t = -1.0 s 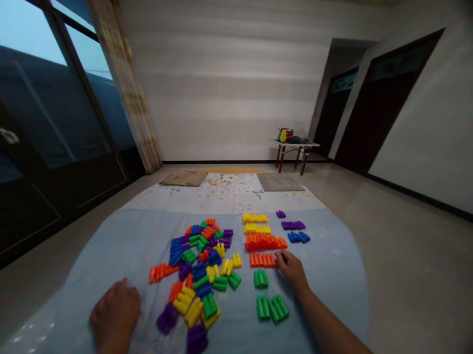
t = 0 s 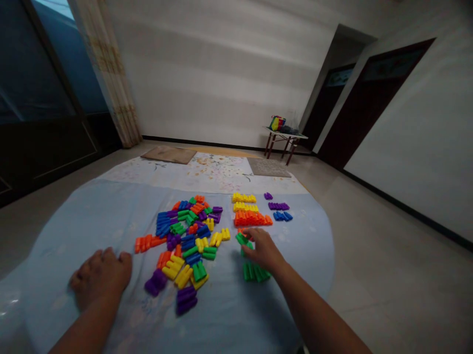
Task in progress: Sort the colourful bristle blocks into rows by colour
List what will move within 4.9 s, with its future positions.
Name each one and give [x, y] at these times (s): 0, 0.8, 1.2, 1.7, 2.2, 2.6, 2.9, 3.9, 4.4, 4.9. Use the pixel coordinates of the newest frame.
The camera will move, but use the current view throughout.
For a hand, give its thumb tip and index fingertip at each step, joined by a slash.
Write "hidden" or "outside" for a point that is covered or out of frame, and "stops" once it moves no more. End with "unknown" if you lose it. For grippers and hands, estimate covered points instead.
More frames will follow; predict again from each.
green bristle block: [242, 240] [273, 268] stops
green bristle block: [209, 253] [209, 253] [209, 253] [209, 253] [209, 253] [216, 254] [219, 266] [267, 245] [282, 267] [279, 268]
right hand: [245, 248]/[242, 236] [273, 281]/[268, 257] [263, 283]/[257, 262] [272, 283]/[262, 261] [216, 261]/[213, 249] [219, 260]/[215, 254] [218, 278]/[216, 265] [269, 255]/[263, 241] [284, 283]/[274, 261] [277, 284]/[267, 262]

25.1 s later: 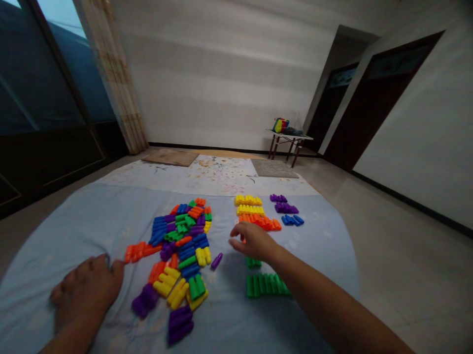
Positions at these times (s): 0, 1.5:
purple bristle block: [180, 325] [215, 261]
green bristle block: [197, 287] [223, 244]
yellow bristle block: [198, 300] [211, 245]
right hand: [232, 240]/[231, 236] [219, 269]/[221, 250]

